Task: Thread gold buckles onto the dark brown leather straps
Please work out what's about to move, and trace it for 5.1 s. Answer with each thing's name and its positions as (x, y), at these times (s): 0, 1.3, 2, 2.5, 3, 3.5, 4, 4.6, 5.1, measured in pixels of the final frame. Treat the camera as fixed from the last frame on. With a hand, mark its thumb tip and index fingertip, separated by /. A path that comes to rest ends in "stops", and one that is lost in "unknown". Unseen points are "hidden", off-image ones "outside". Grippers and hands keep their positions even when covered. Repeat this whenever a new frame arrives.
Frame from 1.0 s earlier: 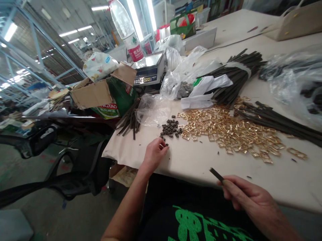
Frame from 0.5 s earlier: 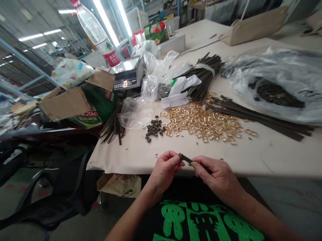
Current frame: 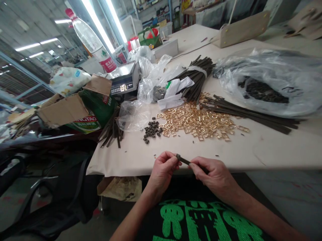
dark brown leather strap: (186, 162) (187, 170) (198, 148) (196, 149) (197, 149) (194, 150) (196, 155) (186, 152) (187, 153)
gold buckle: hidden hidden hidden hidden (169, 129) (181, 152) (169, 152) (182, 160) (183, 159)
left hand: (178, 157)/(174, 161) (182, 166)/(182, 169) (165, 134)/(166, 132) (166, 131)/(166, 134) (170, 128)/(169, 128) (179, 147)/(175, 145) (169, 151)/(165, 149) (180, 158)/(177, 157) (181, 157)/(178, 157)
right hand: (191, 164)/(191, 174) (188, 172)/(193, 185) (199, 151)/(195, 159) (197, 152)/(196, 161) (199, 152)/(196, 160) (195, 153)/(192, 160) (197, 159)/(194, 164) (185, 156)/(184, 162) (188, 157)/(184, 162)

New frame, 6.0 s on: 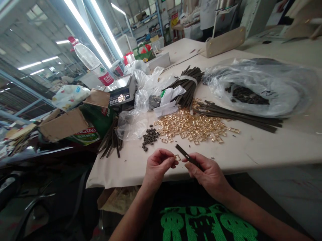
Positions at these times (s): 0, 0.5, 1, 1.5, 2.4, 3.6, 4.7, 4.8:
dark brown leather strap: (189, 157) (191, 154) (190, 152) (184, 159) (183, 161) (181, 161) (185, 167) (185, 166)
gold buckle: (177, 159) (182, 164) (181, 162) (181, 166) (173, 154) (187, 168) (180, 168) (182, 167)
left hand: (176, 158)/(172, 156) (178, 159)/(178, 159) (179, 162)/(182, 158) (181, 164)/(179, 160) (172, 157)/(170, 157) (186, 165)/(182, 165) (180, 166)/(179, 167) (181, 165)/(180, 167)
right hand: (185, 162)/(182, 163) (184, 157)/(185, 165) (182, 157)/(184, 164) (181, 162)/(183, 167) (187, 167)/(189, 179) (187, 168)/(190, 179) (183, 169)/(183, 171) (183, 168)/(183, 171)

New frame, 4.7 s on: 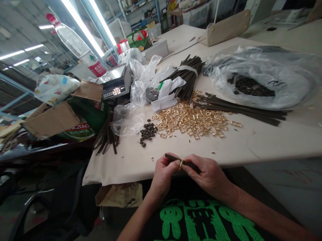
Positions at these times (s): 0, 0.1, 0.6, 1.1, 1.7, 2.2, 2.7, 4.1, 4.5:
dark brown leather strap: (185, 163) (186, 162) (188, 163) (189, 164) (188, 165) (188, 165) (181, 166) (192, 167) (186, 174)
left hand: (180, 162)/(179, 163) (181, 161)/(181, 164) (183, 160)/(178, 161) (182, 160)/(178, 162) (183, 162)/(179, 164) (184, 163)/(179, 165) (185, 167)/(181, 168) (186, 168)/(186, 171) (194, 178)/(190, 169)
right hand: (183, 165)/(183, 167) (184, 164)/(184, 167) (187, 165)/(190, 171) (183, 170)/(189, 171) (185, 166)/(189, 171) (188, 167)/(189, 173) (189, 167)/(192, 176) (187, 169)/(189, 171) (190, 161)/(187, 170)

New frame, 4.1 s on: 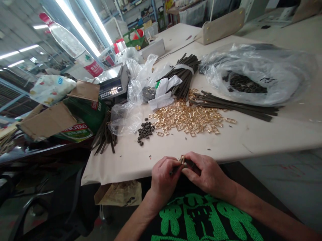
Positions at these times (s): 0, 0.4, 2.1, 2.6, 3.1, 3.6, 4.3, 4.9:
dark brown leather strap: (188, 163) (181, 169) hidden hidden hidden (171, 128) stops
gold buckle: (182, 160) (182, 158) hidden hidden hidden (172, 144) stops
left hand: (182, 164)/(182, 167) (189, 173)/(185, 165) unknown
right hand: (183, 165)/(185, 167) (185, 158)/(183, 166) unknown

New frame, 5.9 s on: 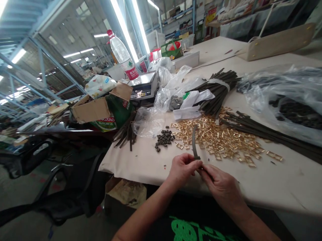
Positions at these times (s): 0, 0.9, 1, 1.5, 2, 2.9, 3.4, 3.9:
dark brown leather strap: (194, 147) (196, 146) (195, 146) (195, 147) (196, 147) (203, 144) stops
gold buckle: (199, 166) (205, 165) (205, 166) (204, 167) (204, 167) (207, 164) stops
small dark leather keeper loop: (197, 158) (201, 156) (200, 157) (199, 157) (200, 157) (205, 153) stops
small dark leather keeper loop: hidden hidden hidden hidden (170, 147) (200, 165) (203, 166) (201, 165)
right hand: (199, 169)/(196, 171) (205, 168)/(204, 173) (205, 168)/(204, 174) (205, 167)/(204, 175) (208, 167)/(205, 176) (209, 166)/(204, 170) (207, 163)/(204, 168) (207, 166)/(203, 170)

